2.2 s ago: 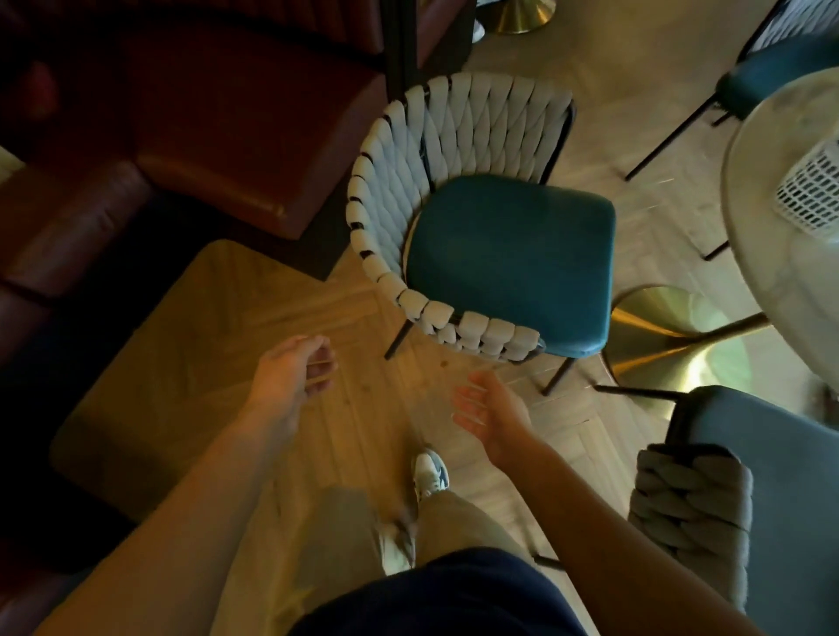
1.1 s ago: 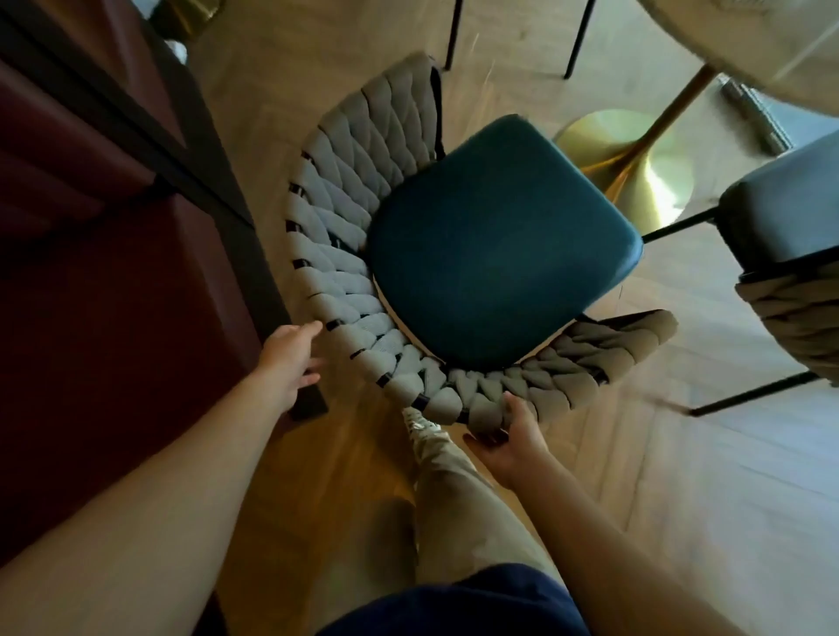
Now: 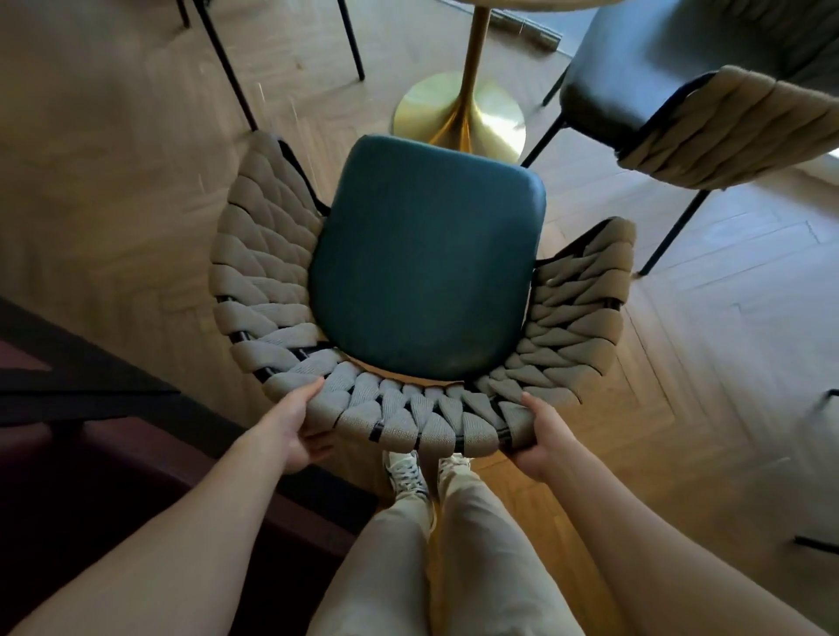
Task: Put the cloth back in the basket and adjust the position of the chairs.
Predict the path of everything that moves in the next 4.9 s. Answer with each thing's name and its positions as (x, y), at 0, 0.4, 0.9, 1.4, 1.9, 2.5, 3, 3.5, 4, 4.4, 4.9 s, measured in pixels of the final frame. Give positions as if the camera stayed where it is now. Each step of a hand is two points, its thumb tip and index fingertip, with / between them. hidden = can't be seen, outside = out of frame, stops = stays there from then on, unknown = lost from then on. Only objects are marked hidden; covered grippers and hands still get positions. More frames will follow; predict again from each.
teal-seat chair with woven back: (422, 275) (413, 258) (398, 225) (398, 207) (398, 200) (445, 190) stops
left hand: (333, 376)/(332, 396) (325, 338)/(331, 358) (297, 263)/(296, 288) (273, 213)/(272, 244) (258, 193)/(254, 225) (161, 160)/(174, 185) (37, 83)/(66, 103) outside outside outside outside
right hand: (511, 394)/(503, 407) (503, 351)/(496, 368) (469, 284)/(463, 311) (441, 243)/(437, 276) (418, 227)/(413, 254) (403, 181)/(428, 186) (209, 78)/(205, 85) outside outside outside outside

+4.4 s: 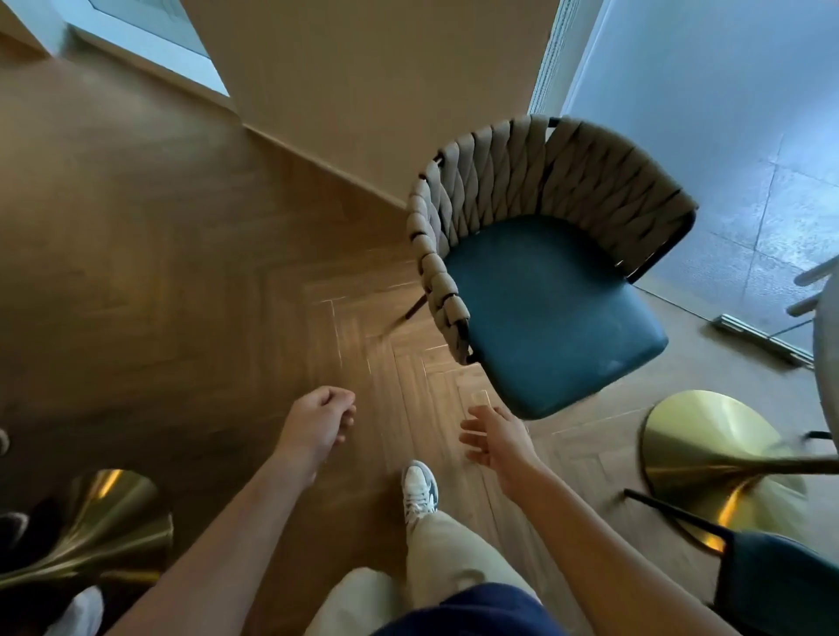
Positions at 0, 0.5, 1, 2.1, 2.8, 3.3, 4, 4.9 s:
teal-seat chair with woven back: (544, 295) (544, 295) (544, 295) (534, 289) (536, 303) (543, 311) (568, 328) (584, 335)
left hand: (346, 392)/(358, 401) (302, 188)/(309, 197) (363, 102)/(362, 115) (539, 117)/(531, 126) (551, 142)/(552, 145) (543, 152)/(544, 155) (533, 185)/(528, 185) (553, 196)/(549, 197)
right hand: (475, 409)/(467, 414) (397, 215)/(389, 222) (423, 153)/(406, 177) (442, 189)/(432, 186) (443, 200)/(430, 201) (445, 221)/(436, 221) (476, 285)/(466, 281) (501, 289)/(500, 285)

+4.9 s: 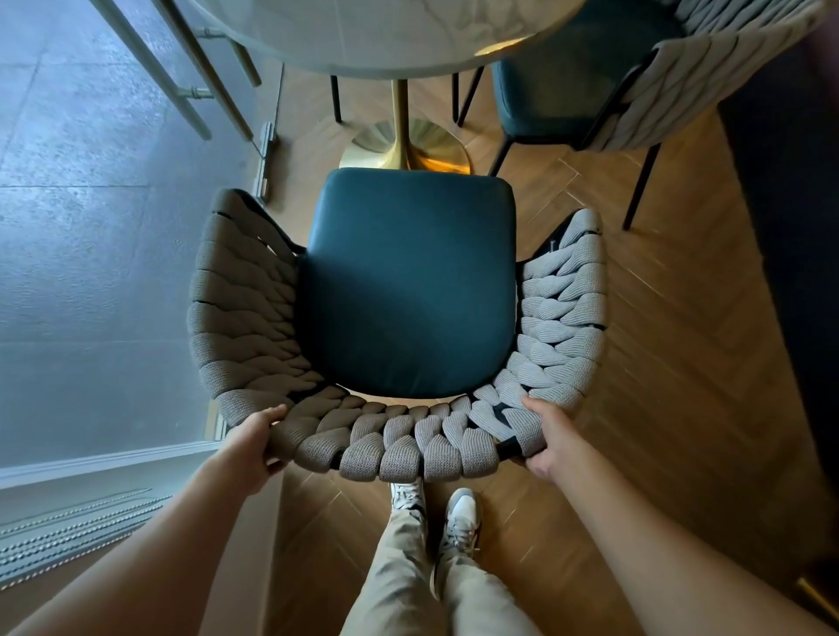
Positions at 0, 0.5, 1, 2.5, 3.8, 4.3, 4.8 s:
teal-seat chair with woven back: (406, 299) (407, 298) (402, 290) (377, 256) (381, 255) (380, 257) (366, 260)
left hand: (293, 406)/(286, 413) (282, 389)/(278, 417) (297, 396)/(292, 406) (273, 344)/(262, 357) (276, 337)/(267, 353) (265, 334)/(255, 376) (342, 241)/(338, 255)
right hand: (511, 399)/(506, 404) (537, 382)/(531, 395) (512, 381)/(505, 385) (481, 317)/(483, 329) (484, 307)/(479, 321) (489, 301)/(497, 319) (552, 260)/(581, 268)

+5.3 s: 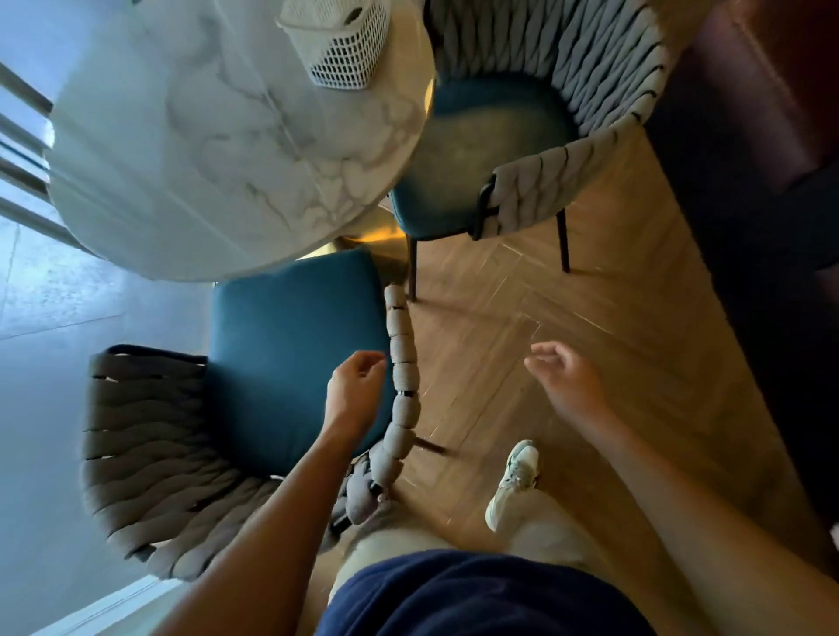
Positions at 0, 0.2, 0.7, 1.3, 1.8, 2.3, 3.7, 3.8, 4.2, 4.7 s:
left hand: (382, 363)/(389, 356) (475, 303)/(479, 300) (589, 163)/(598, 158) (634, 44)/(635, 48) (618, 25)/(619, 25) (597, 41)/(597, 48) (629, 86)/(636, 122) (628, 87)/(637, 122) (630, 89)/(639, 128) (632, 97)/(639, 131)
right hand: (523, 358)/(524, 353) (605, 300)/(603, 296) (692, 129)/(683, 138) (735, 12)/(736, 17) outside outside outside/(574, 0) outside stops

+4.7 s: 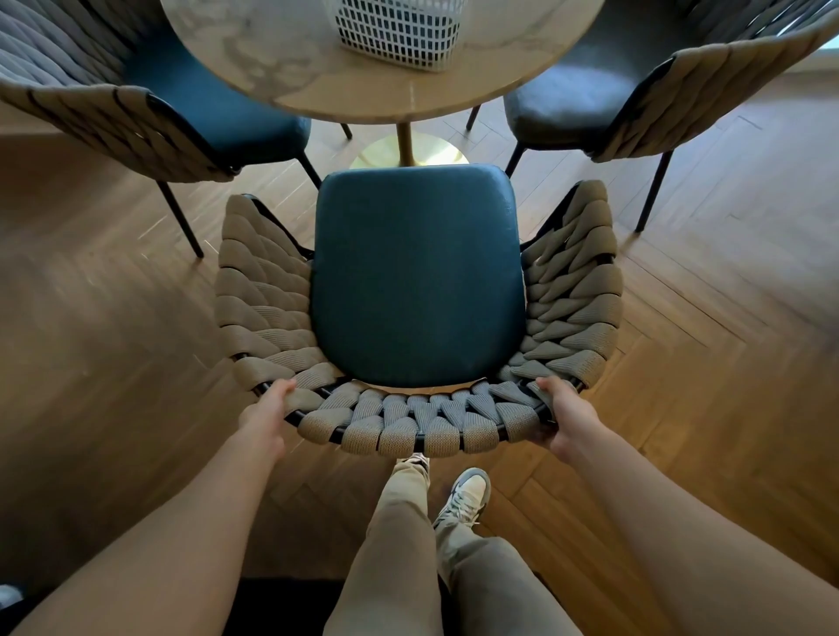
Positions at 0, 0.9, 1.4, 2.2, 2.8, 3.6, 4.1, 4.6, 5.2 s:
gray-seat chair with woven back: (610, 81) (610, 81) (610, 81) (610, 81) (610, 81) (610, 81) (610, 81) (610, 81) (621, 58)
left hand: (299, 381)/(280, 400) (300, 388)/(276, 408) (273, 387)/(257, 393) (603, 284)/(608, 292) (822, 133)/(821, 140) outside outside outside (813, 2)/(801, 31)
right hand: (531, 380)/(539, 390) (532, 385)/(543, 397) (566, 387)/(590, 398) (750, 333)/(732, 334) outside outside outside outside outside

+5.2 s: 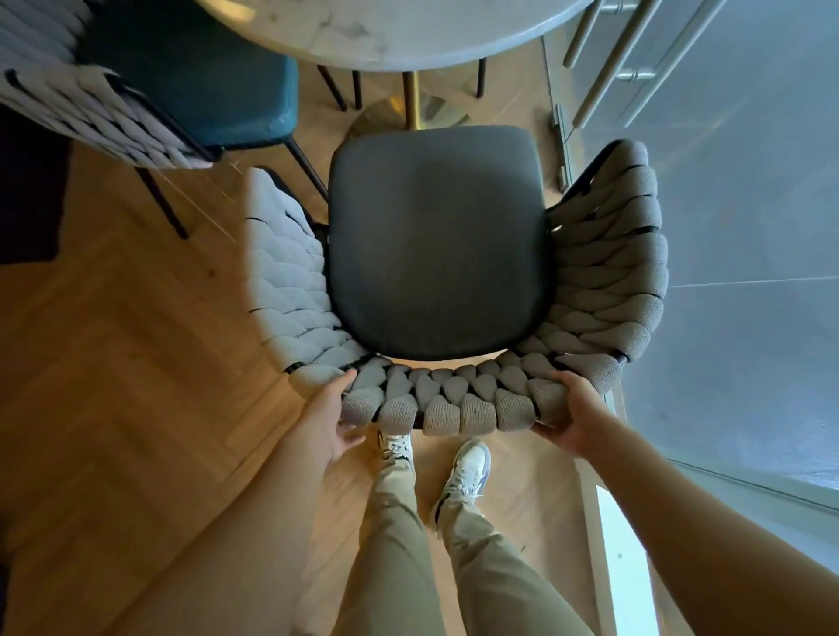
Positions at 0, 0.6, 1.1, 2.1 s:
left hand: (360, 371)/(360, 386) (339, 392)/(330, 405) (333, 385)/(322, 397) (330, 374)/(320, 387)
right hand: (537, 372)/(537, 380) (522, 395)/(529, 402) (516, 389)/(521, 395) (512, 379)/(519, 387)

